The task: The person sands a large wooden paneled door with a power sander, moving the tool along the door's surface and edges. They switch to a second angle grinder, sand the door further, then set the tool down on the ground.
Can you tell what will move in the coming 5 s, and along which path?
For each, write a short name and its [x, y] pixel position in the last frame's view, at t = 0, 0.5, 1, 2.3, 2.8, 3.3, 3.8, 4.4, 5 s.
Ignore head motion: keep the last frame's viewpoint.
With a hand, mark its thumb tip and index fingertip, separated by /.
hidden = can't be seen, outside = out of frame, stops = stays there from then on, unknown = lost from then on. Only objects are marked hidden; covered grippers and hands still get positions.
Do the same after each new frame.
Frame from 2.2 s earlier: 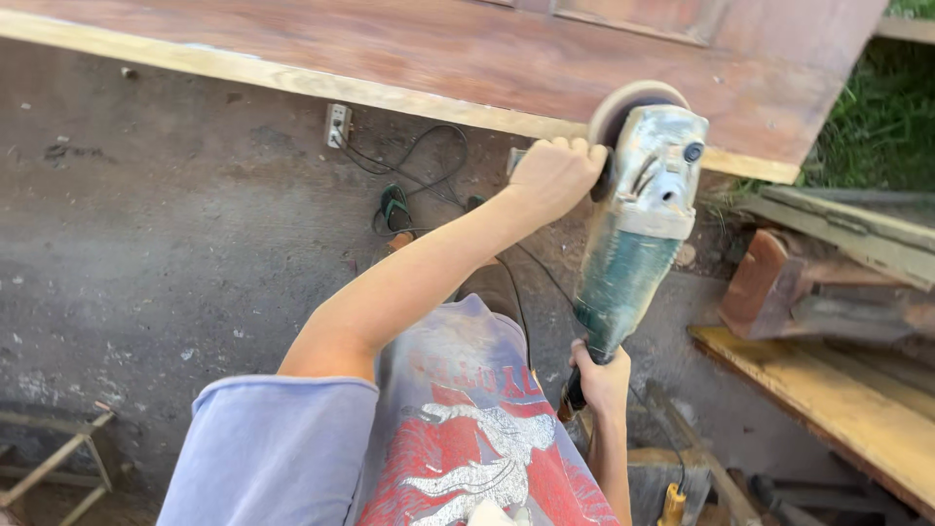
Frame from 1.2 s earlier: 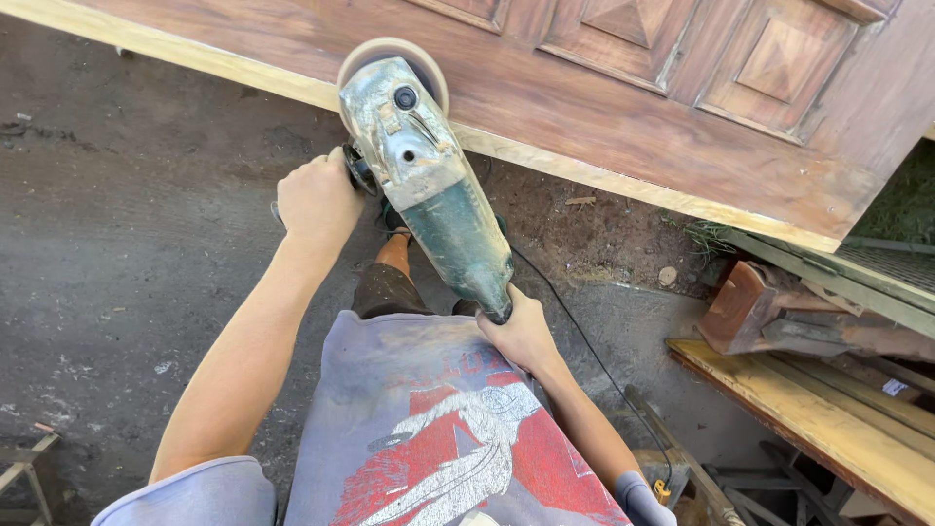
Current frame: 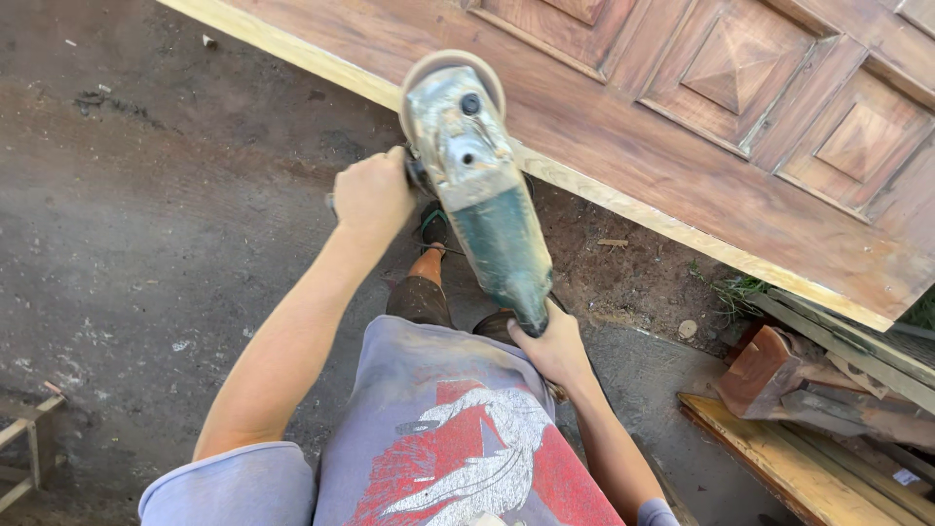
large green and silver disc sander: [482, 193] [462, 180] [608, 250] [710, 321] [574, 263] [686, 326] [799, 374] [819, 348] [854, 321]
left hand: [410, 174]/[397, 171] [398, 165]/[384, 163] [538, 202]/[535, 198] [670, 262]/[664, 258] [530, 243]/[517, 242] [657, 294]/[651, 290] [772, 318]/[770, 314] [784, 294]/[780, 289] [803, 271]/[798, 268]
right hand: [510, 321]/[522, 302] [507, 321]/[522, 304] [585, 364]/[590, 352] [655, 412]/[655, 411] [604, 389]/[611, 374] [690, 439]/[691, 421] [753, 459]/[750, 452] [769, 439]/[766, 435] [799, 422]/[795, 423]

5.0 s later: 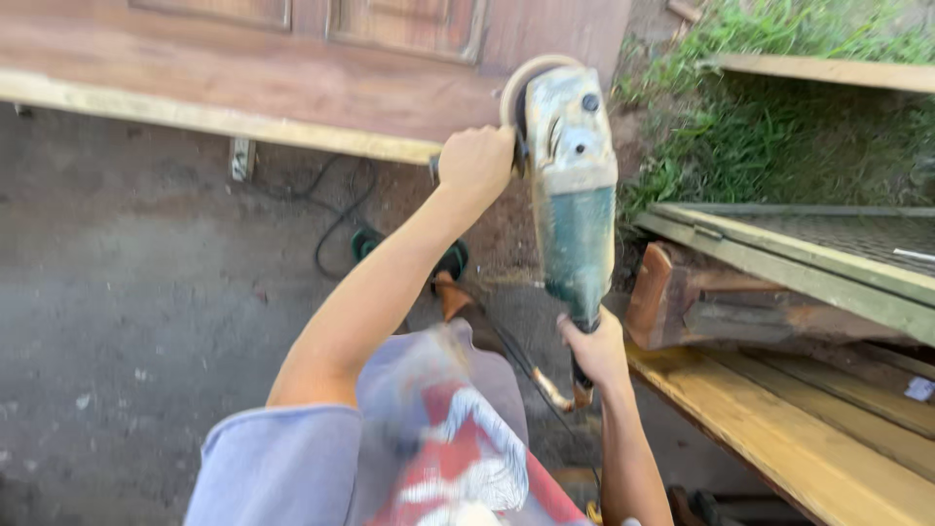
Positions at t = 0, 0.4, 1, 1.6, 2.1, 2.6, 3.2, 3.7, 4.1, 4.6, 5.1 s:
large green and silver disc sander: [574, 190] [548, 219] [586, 198] [591, 200] [546, 187] [580, 211] [615, 205] [602, 188] [652, 187] [486, 88] [595, 95]
left hand: [500, 150]/[497, 149] [476, 185]/[472, 185] [515, 160]/[512, 160] [517, 167]/[513, 165] [481, 164]/[469, 163] [507, 179]/[505, 179] [541, 171]/[537, 165] [537, 158]/[533, 154] [579, 174]/[569, 167] [452, 123]/[438, 118] [558, 154]/[540, 160]
right hand: [560, 319]/[568, 324] [547, 338]/[556, 336] [587, 321]/[594, 320] [594, 325]/[600, 316] [577, 312]/[584, 300] [595, 333]/[600, 322] [611, 329]/[619, 326] [619, 314]/[626, 303] [669, 306]/[677, 290] [669, 182]/[683, 133] [750, 105]/[727, 72]

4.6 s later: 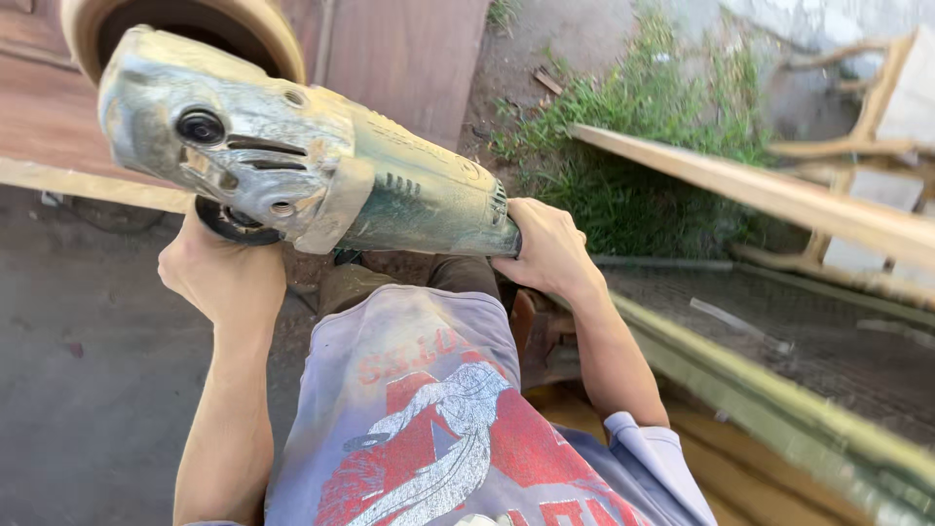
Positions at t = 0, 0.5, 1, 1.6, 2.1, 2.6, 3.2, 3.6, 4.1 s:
large green and silver disc sander: [314, 168] [440, 173] [463, 176] [457, 161] [463, 150] [446, 175] [470, 193] [464, 130] [500, 197]
left hand: [268, 205]/[253, 198] [402, 227]/[384, 232] [424, 237]/[412, 246] [417, 226]/[404, 229] [420, 217]/[406, 219] [413, 231]/[398, 238] [440, 253]/[428, 254] [416, 201]/[414, 200] [481, 250]/[468, 259]
right hand: [500, 261]/[510, 220] [569, 196]/[553, 165] [582, 202]/[576, 173] [574, 197]/[573, 169] [577, 193]/[573, 165] [575, 187]/[574, 163] [596, 203]/[590, 175] [596, 155]/[589, 140] [627, 181]/[620, 155]

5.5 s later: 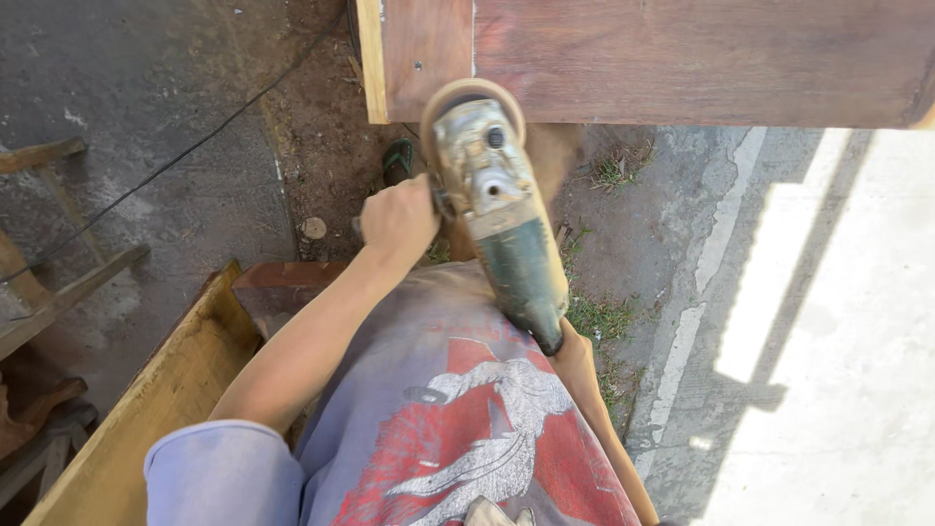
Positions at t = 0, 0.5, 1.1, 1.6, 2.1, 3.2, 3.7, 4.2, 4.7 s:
large green and silver disc sander: [501, 219] [488, 196] [507, 171] [558, 134] [462, 102] [502, 105] [521, 142] [667, 192] [533, 181]
left hand: [431, 202]/[424, 197] [418, 179]/[409, 173] [421, 160]/[415, 154] [459, 91]/[461, 97] [387, 87]/[365, 75] [425, 85]/[409, 70] [466, 114]/[458, 104] [608, 125]/[604, 127] [452, 159]/[445, 152]
right hand: [533, 339]/[550, 330] [519, 322]/[541, 310] [542, 308]/[553, 291] [556, 282]/[570, 278] [506, 251]/[522, 241] [533, 258]/[549, 249] [547, 290]/[559, 283] [608, 319]/[612, 322] [556, 311]/[566, 294]

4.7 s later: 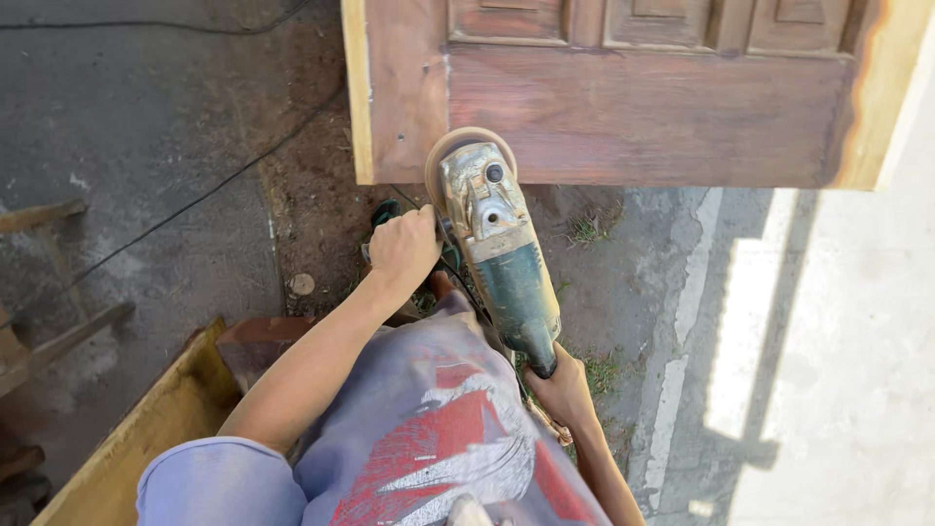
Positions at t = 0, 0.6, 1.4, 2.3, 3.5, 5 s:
large green and silver disc sander: [500, 248] [469, 225] [220, 67] outside outside outside
left hand: [429, 230]/[423, 224] [389, 214]/[388, 209] [138, 64]/[112, 56] outside outside outside
right hand: [524, 366]/[533, 350] [505, 339]/[517, 325] [324, 219]/[342, 196] outside outside outside

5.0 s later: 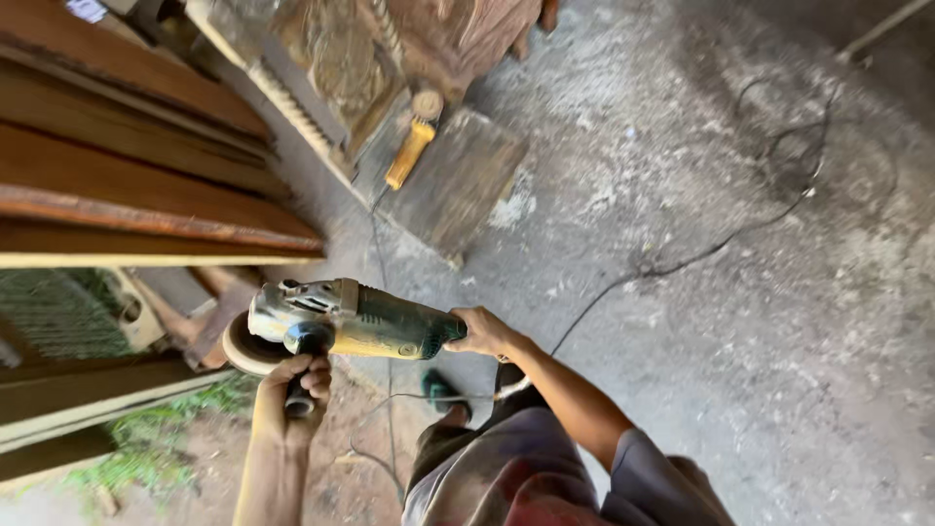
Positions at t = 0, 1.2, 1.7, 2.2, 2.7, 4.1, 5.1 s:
large green and silver disc sander: [348, 321] [470, 239] [486, 237] [499, 240] [492, 215] [482, 162] [482, 162]
left hand: [307, 352]/[318, 342] [540, 165]/[513, 176] [485, 225]/[449, 200] [473, 215]/[445, 184] [458, 164]/[419, 142] outside [486, 474]/[496, 483]
right hand: [445, 348]/[443, 321] [459, 191]/[445, 201] [432, 186]/[432, 190] [512, 206]/[525, 203] [497, 177]/[509, 175] [469, 258]/[464, 247] [392, 362]/[362, 365]

